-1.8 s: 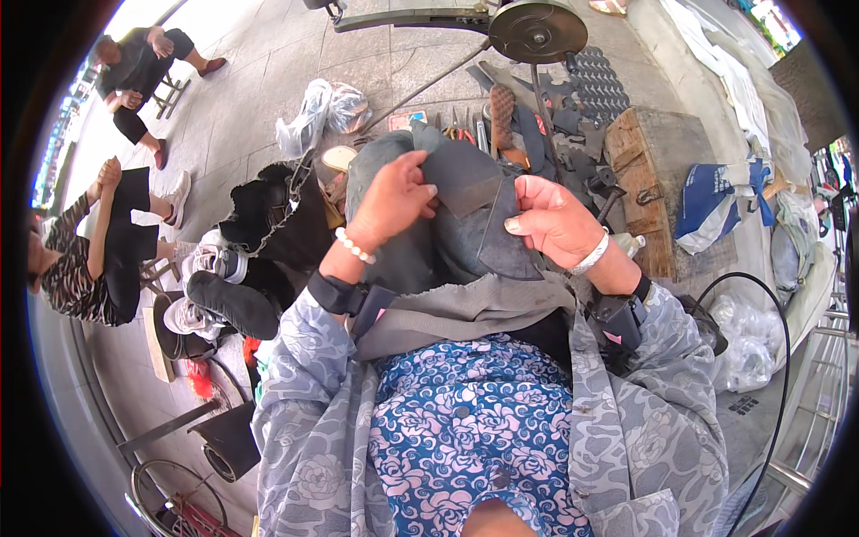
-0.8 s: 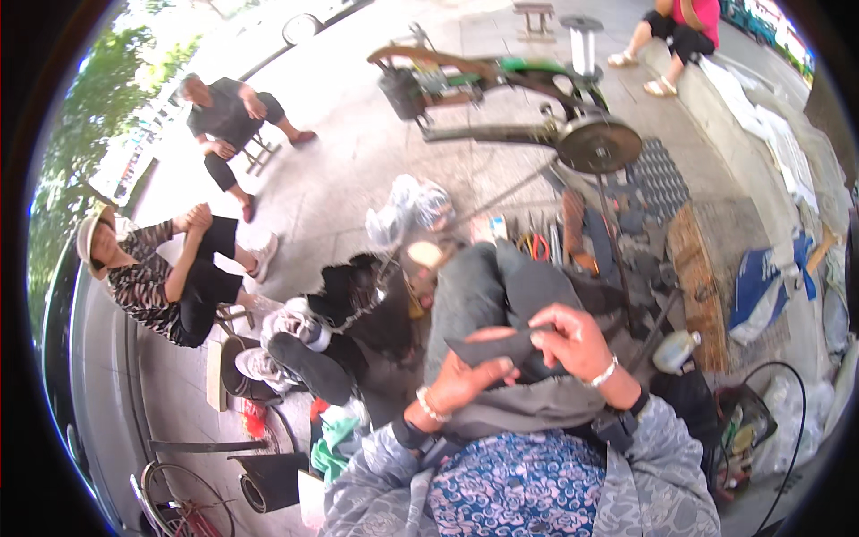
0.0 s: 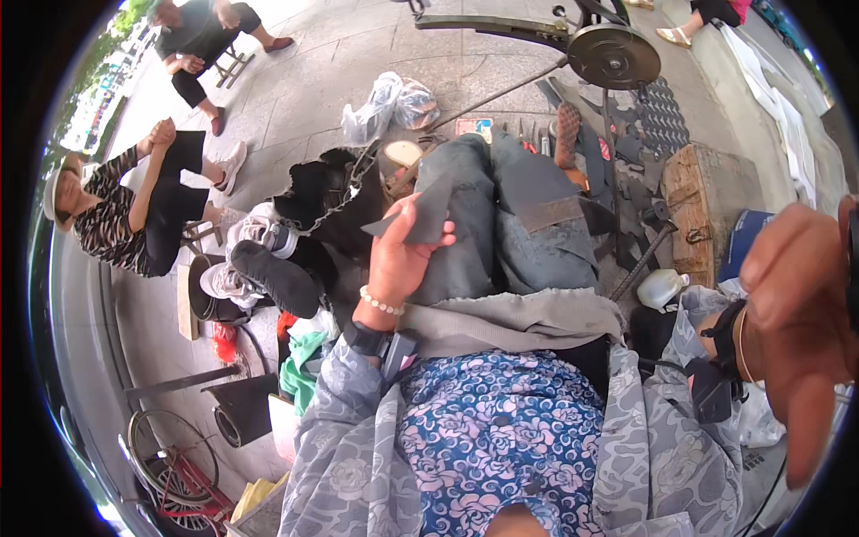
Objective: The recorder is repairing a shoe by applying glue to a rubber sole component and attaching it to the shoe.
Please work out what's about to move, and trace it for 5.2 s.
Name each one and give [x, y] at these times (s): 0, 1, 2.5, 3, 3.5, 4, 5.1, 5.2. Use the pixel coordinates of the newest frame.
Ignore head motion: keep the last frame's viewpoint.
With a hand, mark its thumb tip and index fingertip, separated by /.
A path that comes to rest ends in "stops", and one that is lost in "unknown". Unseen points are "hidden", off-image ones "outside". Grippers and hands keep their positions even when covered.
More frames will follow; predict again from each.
pointed dark rubber offcut: [421, 215] [401, 222] [391, 243] [387, 242] [374, 246] hidden [393, 238] [403, 236]
rounded rubber sole patch: [540, 191] [540, 191] [540, 191] [540, 191] [540, 191] [599, 192] [718, 199] [718, 199]
dark worn shoe: [596, 217] [596, 217] [559, 197] [564, 224] [603, 165] [603, 165] [562, 196] [565, 184]
left hand: [407, 207]/[424, 193] [388, 224]/[397, 208] [380, 235]/[384, 236] [376, 232]/[379, 236] [362, 238]/[366, 233] [363, 243]/[374, 230] [384, 231]/[389, 228] [393, 231]/[401, 224]

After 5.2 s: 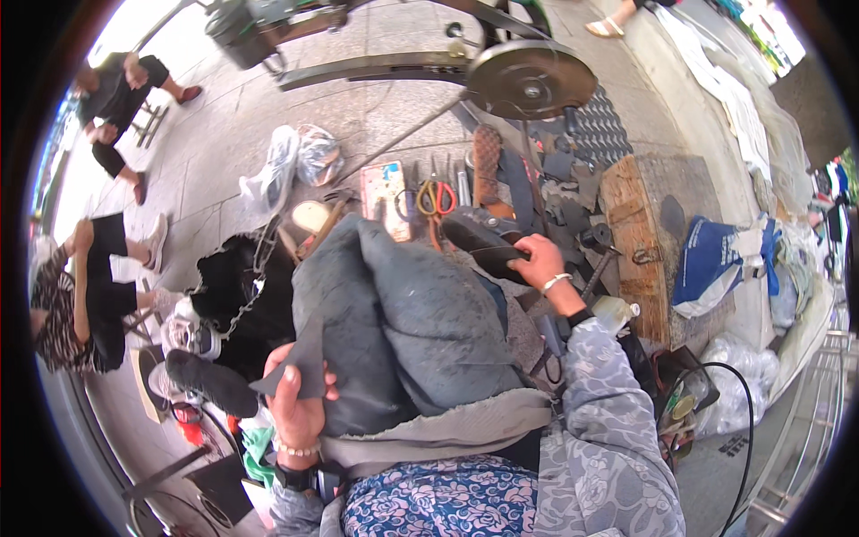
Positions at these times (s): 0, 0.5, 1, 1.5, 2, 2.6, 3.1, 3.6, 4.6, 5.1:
pointed dark rubber offcut: [302, 362] [319, 396] [313, 414] [310, 394] [331, 363] [333, 358] [339, 372] [317, 361] [326, 355] [322, 372]
dark worn shoe: [486, 243] [352, 292] [376, 357] [384, 347] stops
rounded rubber sole patch: [497, 260] [394, 293] [400, 390] [400, 354] [400, 349] [388, 342] [380, 348] [380, 357] [392, 320] [392, 320]
left hand: [287, 366]/[299, 343] [296, 397]/[320, 368] [294, 419]/[315, 385] [292, 404]/[312, 362] [347, 371]/[342, 342] [342, 367]/[341, 344] [349, 369]/[345, 353] [325, 368]/[325, 344] [328, 358]/[330, 336] [325, 367]/[324, 344]
right hand: [512, 264]/[518, 249] [430, 298]/[428, 247] [433, 390]/[435, 363] [431, 343]/[434, 320] [427, 347]/[427, 300] [417, 331]/[411, 279] [404, 396]/[385, 348] [409, 334]/[438, 327] [583, 260]/[595, 257] [613, 306]/[615, 312]

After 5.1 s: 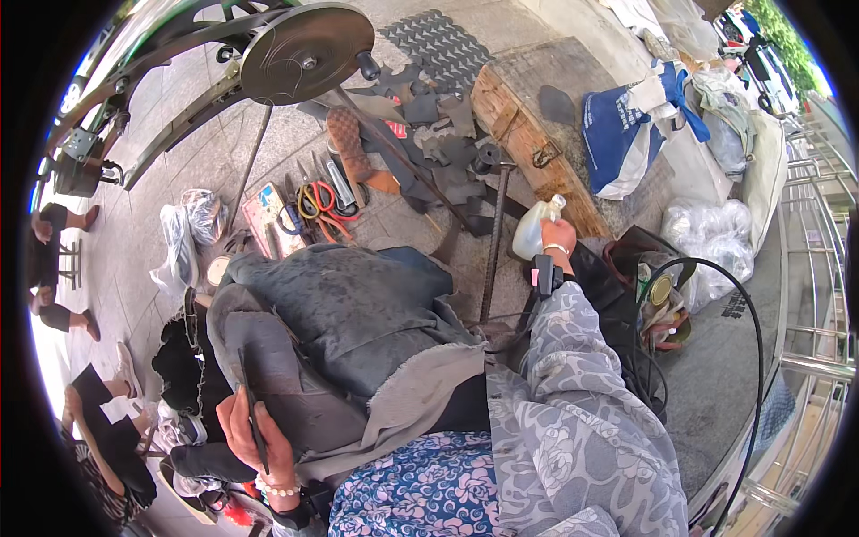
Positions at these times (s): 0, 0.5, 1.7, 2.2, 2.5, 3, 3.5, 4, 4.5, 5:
pointed dark rubber offcut: [252, 413] [252, 413] [240, 405] [241, 406] [229, 404] [244, 403] [191, 406] hidden hidden hidden
white plastic glue bottle: [534, 231] [460, 224] [409, 218] stops
dark glue-crusted spreader strip: hidden hidden hidden hidden [535, 243] [455, 200] [316, 299] [326, 309] [307, 464] [229, 437]
small white bottle cap: [557, 203] [451, 194] [392, 197] stops
left hand: [255, 407]/[240, 388] [255, 406]/[242, 386] [259, 397]/[242, 379] [261, 399]/[244, 378] [258, 415]/[236, 391] [255, 398]/[245, 379] [185, 418]/[182, 403] [300, 416]/[260, 365] [306, 478]/[294, 463] [237, 428]/[242, 405]
right hand: [541, 221]/[547, 226] [455, 223]/[468, 220] [509, 246]/[509, 226] [510, 253]/[511, 249] [539, 245]/[541, 242] [460, 202]/[444, 210] [301, 323]/[298, 307] [315, 312]/[301, 299] [340, 447]/[327, 436] [305, 352]/[303, 312]

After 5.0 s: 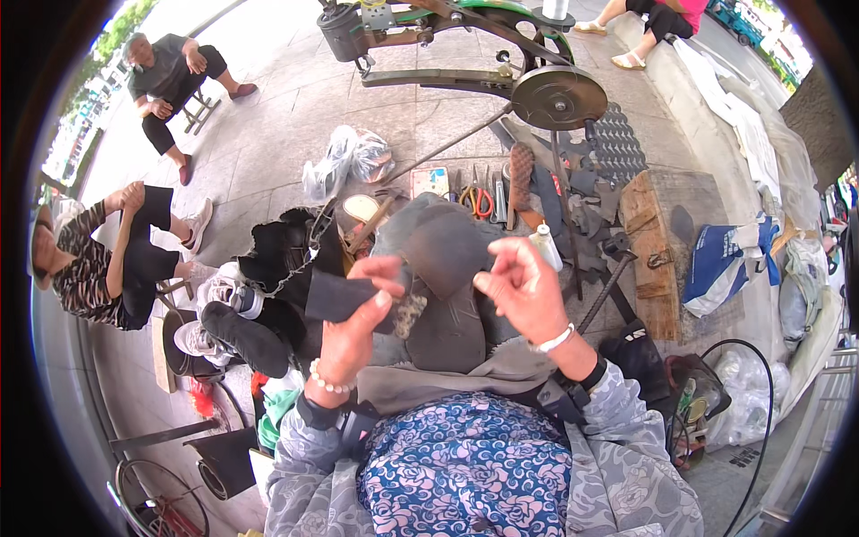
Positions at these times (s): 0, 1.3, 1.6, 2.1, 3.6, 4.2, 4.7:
white plastic glue bottle: [545, 248] [545, 248] [545, 248] [545, 248] [539, 257] [568, 254] [545, 248]
dark glue-crusted spreader strip: [362, 303] [361, 319] [365, 316] [349, 337] [379, 315] [378, 308] [379, 308]
small white bottle cap: [542, 230] [529, 240] [546, 231] [657, 269] hidden hidden hidden
left hand: [386, 298]/[398, 287] [368, 316]/[383, 316] [370, 314]/[385, 314] [359, 325]/[348, 317] [384, 310]/[397, 301] [383, 301]/[401, 292] [386, 298]/[403, 288]
right hand: [477, 280]/[490, 254] [530, 247]/[536, 237] [544, 223]/[538, 237] [649, 269]/[659, 266] [543, 270]/[553, 266] [626, 216]/[620, 211] [561, 244]/[597, 180]

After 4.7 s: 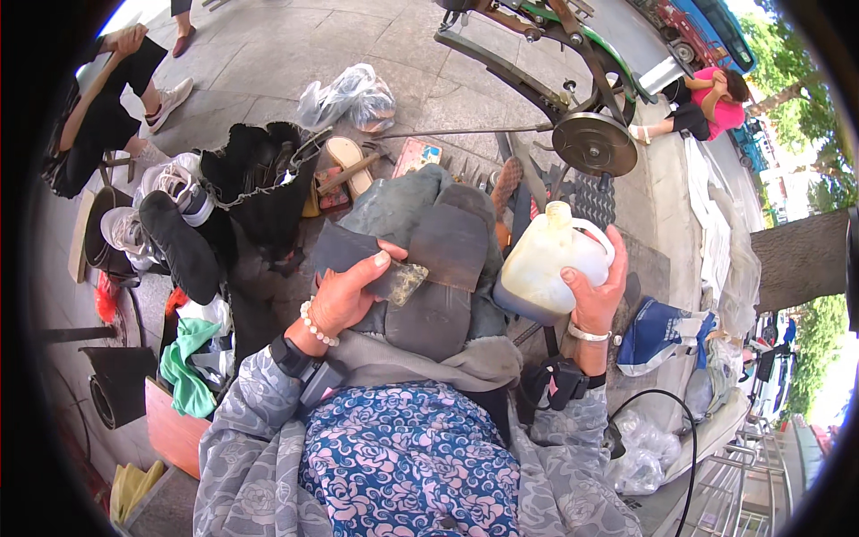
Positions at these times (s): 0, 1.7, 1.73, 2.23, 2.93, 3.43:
white plastic glue bottle: [550, 267] [530, 262] [530, 262] [536, 270] [540, 270] [540, 264]
right hand: [562, 269]/[608, 228] [539, 275]/[500, 205] [539, 274]/[500, 205] [543, 281]/[515, 210] [547, 279]/[512, 210] [547, 275]/[513, 205]

